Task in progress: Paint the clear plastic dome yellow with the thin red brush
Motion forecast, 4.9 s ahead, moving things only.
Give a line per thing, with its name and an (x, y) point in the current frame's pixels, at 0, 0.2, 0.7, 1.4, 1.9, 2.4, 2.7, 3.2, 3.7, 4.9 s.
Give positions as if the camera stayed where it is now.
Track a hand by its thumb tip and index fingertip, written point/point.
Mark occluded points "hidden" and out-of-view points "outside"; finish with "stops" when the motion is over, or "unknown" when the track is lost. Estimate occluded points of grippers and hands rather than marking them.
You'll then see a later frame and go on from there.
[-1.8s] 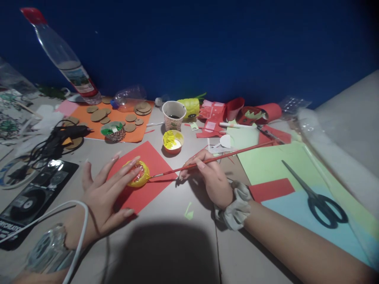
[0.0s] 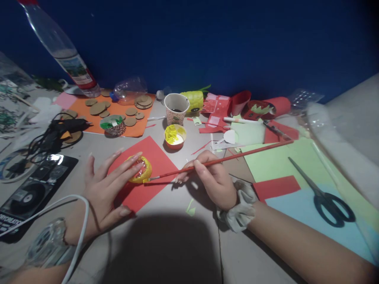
thin red paintbrush: (217, 161) (223, 158) (225, 160) (227, 156) (223, 158) (227, 157) (227, 157) (227, 161) (226, 163) (229, 161)
left hand: (137, 203)/(141, 165) (138, 202)/(141, 165) (138, 203)/(141, 165) (136, 201)/(141, 165) (136, 201)/(141, 166) (137, 206)/(141, 167) (137, 206)/(141, 168) (137, 218)/(135, 168) (136, 212)/(139, 167) (135, 204)/(142, 167)
right hand: (197, 159)/(197, 169) (200, 157)/(199, 168) (201, 159)/(197, 166) (204, 155)/(200, 163) (202, 155)/(198, 163) (206, 155)/(202, 161) (206, 154)/(201, 160) (203, 160)/(197, 166) (203, 159)/(197, 165) (204, 158)/(200, 164)

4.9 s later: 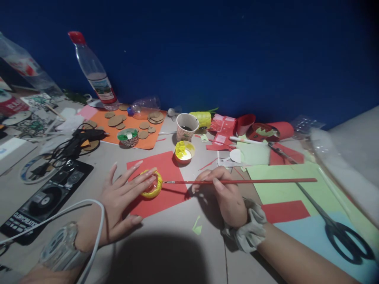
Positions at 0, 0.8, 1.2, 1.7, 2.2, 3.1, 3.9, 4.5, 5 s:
thin red paintbrush: (238, 181) (250, 166) (251, 175) (252, 186) (250, 191) (273, 168) (268, 198) (255, 200) (256, 188)
clear plastic dome with yellow paint: (150, 184) (152, 185) (153, 185) (153, 186) (153, 185) (154, 184) (159, 179) stops
square red paper sheet: (156, 185) (157, 186) (157, 185) (158, 185) (158, 186) (158, 185) (163, 178) stops
left hand: (145, 216)/(154, 179) (143, 230)/(154, 180) (145, 228)/(155, 180) (145, 229)/(155, 179) (145, 228)/(155, 178) (152, 224)/(158, 177) (152, 228)/(165, 172) (154, 226)/(165, 172) (155, 224)/(166, 172)
right hand: (214, 177)/(210, 181) (222, 166)/(213, 174) (216, 173)/(206, 179) (212, 184)/(205, 187) (210, 186)/(202, 187) (211, 168)/(204, 174) (206, 187)/(203, 195) (202, 189)/(197, 197) (198, 186)/(196, 193)

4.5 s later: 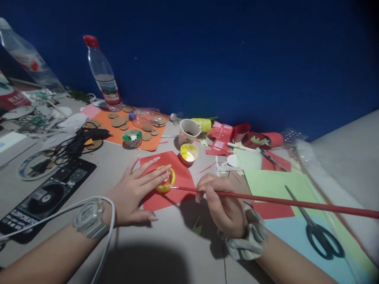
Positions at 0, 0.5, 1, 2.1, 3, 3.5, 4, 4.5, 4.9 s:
thin red paintbrush: (255, 198) (256, 188) (254, 198) (250, 222) (249, 203) (251, 197) (253, 180) (254, 174) (252, 171)
right hand: (207, 189)/(203, 195) (203, 186)/(202, 192) (200, 188)/(200, 193) (199, 198)/(197, 208) (197, 193)/(200, 202) (202, 187)/(203, 195) (206, 177)/(206, 185) (201, 175)/(203, 189) (206, 172)/(206, 182)

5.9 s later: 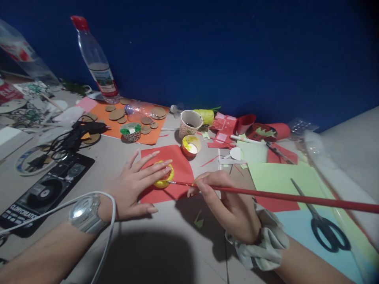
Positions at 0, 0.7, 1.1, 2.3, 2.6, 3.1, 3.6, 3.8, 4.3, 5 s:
thin red paintbrush: (255, 193) (257, 195) (255, 179) (257, 177) (261, 184) (268, 179) (266, 187) (266, 184) (266, 175) (266, 179)
left hand: (160, 212)/(171, 169) (159, 212)/(170, 169) (159, 212)/(170, 168) (159, 212)/(169, 171) (159, 208)/(169, 171) (158, 207)/(167, 169) (159, 203)/(168, 169) (159, 204)/(168, 168) (158, 206)/(168, 169) (159, 209)/(168, 166)
right hand: (197, 186)/(198, 193) (204, 181)/(203, 190) (208, 174)/(207, 184) (206, 175)/(206, 184) (202, 180)/(202, 189) (206, 172)/(204, 182) (204, 175)/(203, 184) (207, 177)/(206, 188) (210, 167)/(209, 174) (207, 176)/(205, 186)

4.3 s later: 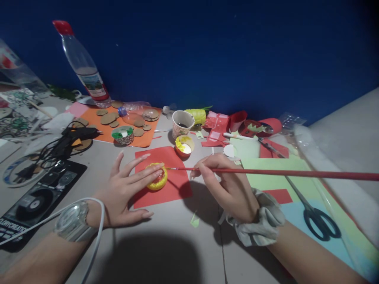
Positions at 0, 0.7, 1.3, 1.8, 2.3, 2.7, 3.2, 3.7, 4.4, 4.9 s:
thin red paintbrush: (253, 172) (253, 176) (252, 183) (255, 186) (258, 192) (256, 190) (260, 200) (259, 196) (258, 207) (253, 203)
left hand: (152, 209)/(161, 171) (154, 212)/(160, 168) (153, 221)/(161, 171) (154, 206)/(160, 171) (152, 202)/(160, 171) (147, 219)/(157, 169) (151, 213)/(158, 167) (151, 211)/(160, 167) stops
right hand: (201, 167)/(200, 174) (197, 176)/(197, 186) (196, 175)/(195, 184) (198, 177)/(196, 187) (197, 176)/(194, 183) (200, 178)/(197, 187) (196, 181)/(194, 189) (199, 179)/(197, 187) (194, 187)/(193, 196) (193, 185)/(193, 194)

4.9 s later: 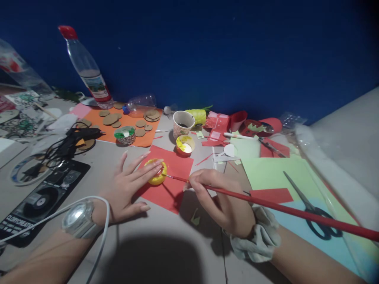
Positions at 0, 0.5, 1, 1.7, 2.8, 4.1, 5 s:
thin red paintbrush: (252, 200) (252, 199) (254, 184) (259, 188) (257, 192) (256, 185) (255, 187)
square red paper sheet: (163, 175) (163, 177) (164, 179) (163, 184) (162, 188) stops
left hand: (152, 207)/(161, 166) (151, 209)/(162, 167) (149, 208)/(162, 168) (148, 225)/(158, 175) (150, 207)/(159, 172) (151, 211)/(160, 170) (149, 215)/(161, 171)
right hand: (194, 183)/(194, 191) (195, 183)/(194, 193) (199, 175)/(197, 186) (201, 177)/(198, 184) (198, 183)/(195, 193) (201, 177)/(197, 187) (200, 178)/(196, 189)

